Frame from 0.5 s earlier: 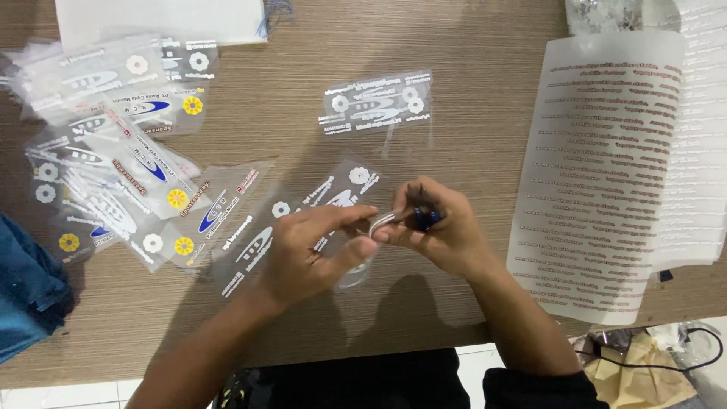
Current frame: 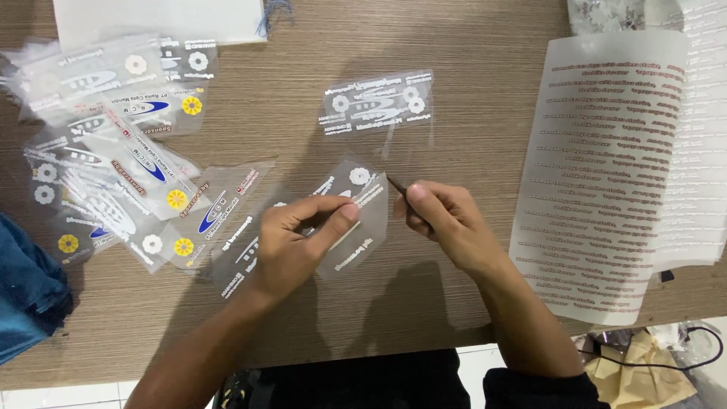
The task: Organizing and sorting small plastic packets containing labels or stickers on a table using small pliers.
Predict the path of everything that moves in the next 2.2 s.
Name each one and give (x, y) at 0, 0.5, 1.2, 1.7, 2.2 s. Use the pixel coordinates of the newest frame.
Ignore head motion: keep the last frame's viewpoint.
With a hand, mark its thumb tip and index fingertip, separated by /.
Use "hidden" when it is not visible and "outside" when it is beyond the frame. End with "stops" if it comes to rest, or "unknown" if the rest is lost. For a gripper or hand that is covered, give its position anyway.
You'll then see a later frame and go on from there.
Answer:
small dark-handled snips: (406, 195) (398, 193) (396, 192) (399, 188) (483, 140)
clear label with white print: (357, 232) (361, 232) (360, 233) (362, 235) (387, 157)
left hand: (354, 210)/(356, 207) (359, 214)/(361, 211) (359, 212)/(361, 209) (362, 213)/(365, 208) (322, 183)/(319, 168)
right hand: (409, 180)/(410, 222) (402, 191)/(406, 229) (402, 190)/(408, 230) (406, 186)/(411, 228) (445, 147)/(441, 157)

